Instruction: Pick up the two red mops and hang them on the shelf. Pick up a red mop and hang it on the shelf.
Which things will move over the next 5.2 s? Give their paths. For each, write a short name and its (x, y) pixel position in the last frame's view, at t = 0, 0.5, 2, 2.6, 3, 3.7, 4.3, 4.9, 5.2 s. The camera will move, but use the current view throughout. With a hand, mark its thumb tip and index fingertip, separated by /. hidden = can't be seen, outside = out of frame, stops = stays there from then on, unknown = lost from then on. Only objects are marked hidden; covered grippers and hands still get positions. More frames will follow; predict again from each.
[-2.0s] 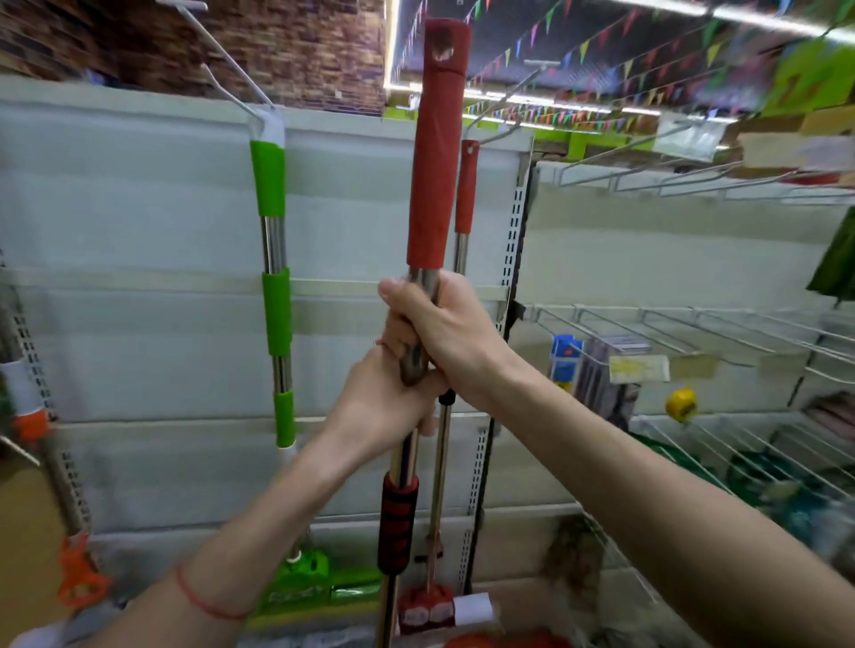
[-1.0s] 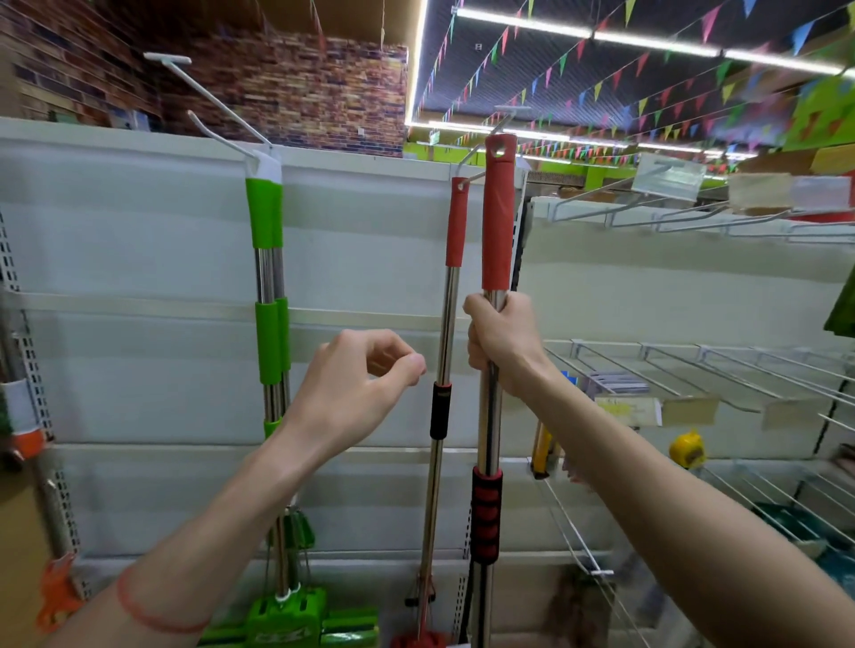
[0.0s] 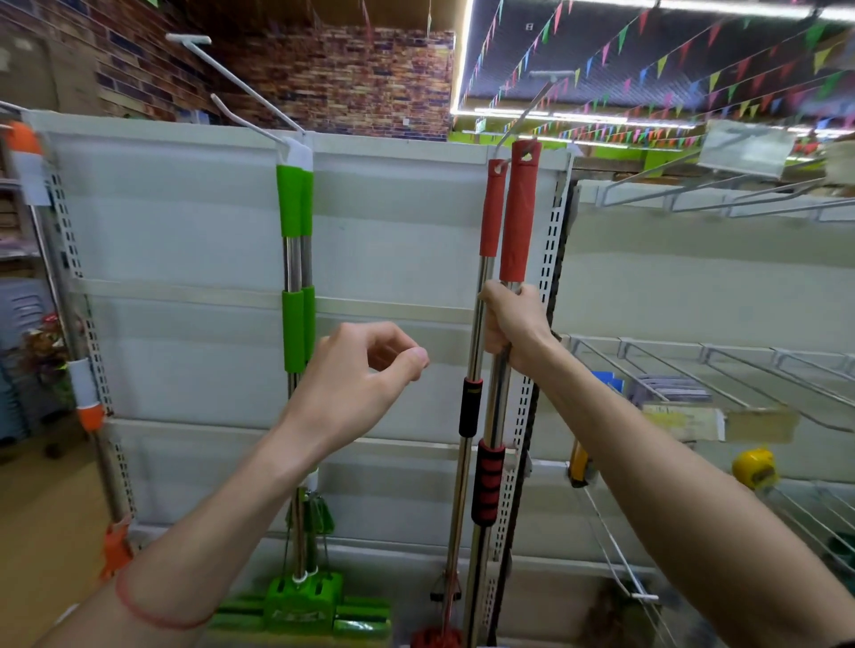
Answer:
red-handled mop: (489, 478) (478, 436) (476, 415) stops
left hand: (422, 350)/(424, 368) (394, 350)/(393, 369) (381, 367)/(382, 370) outside unknown
right hand: (485, 302)/(503, 301) (473, 291)/(489, 285) (488, 315)/(490, 333) outside unknown

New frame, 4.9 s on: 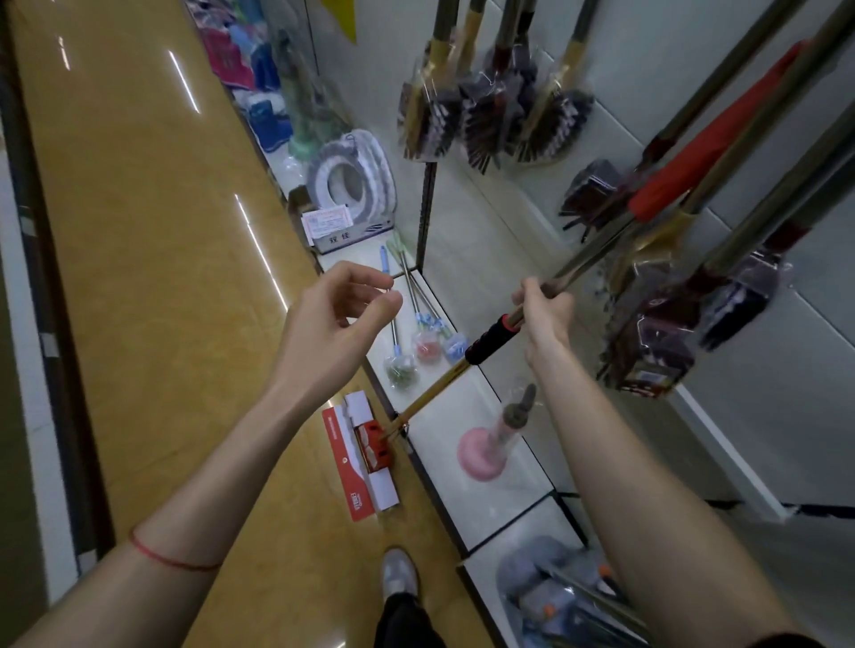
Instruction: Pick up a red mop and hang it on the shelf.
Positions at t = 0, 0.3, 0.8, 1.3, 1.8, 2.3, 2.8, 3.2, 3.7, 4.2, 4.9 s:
red-handled mop: (490, 341) (465, 345) (432, 356) (387, 385) (253, 525) hidden hidden hidden hidden hidden hidden
left hand: (395, 292)/(392, 285) (379, 299)/(377, 293) (329, 335)/(326, 327) (263, 386)/(260, 372) outside unknown
right hand: (527, 285)/(530, 291) (489, 285)/(491, 299) (443, 292)/(444, 309) (377, 327)/(388, 339) (137, 505)/(173, 543) unknown

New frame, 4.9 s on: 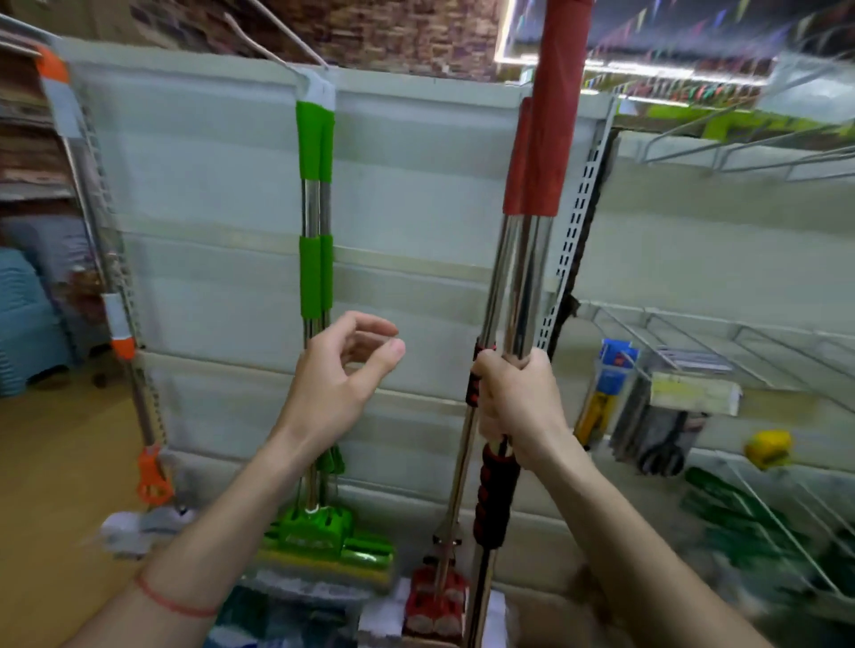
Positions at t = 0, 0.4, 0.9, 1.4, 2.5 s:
red-handled mop: (496, 497) (497, 483) (500, 474) (499, 449) (485, 394)
left hand: (398, 343)/(394, 336) (417, 312)/(414, 308) (410, 295)/(408, 291) (410, 289)/(407, 285) (416, 306)/(409, 303)
right hand: (478, 369)/(505, 377) (487, 359)/(504, 372) (489, 353)/(501, 367) (494, 347)/(500, 349) (481, 312)/(485, 315)

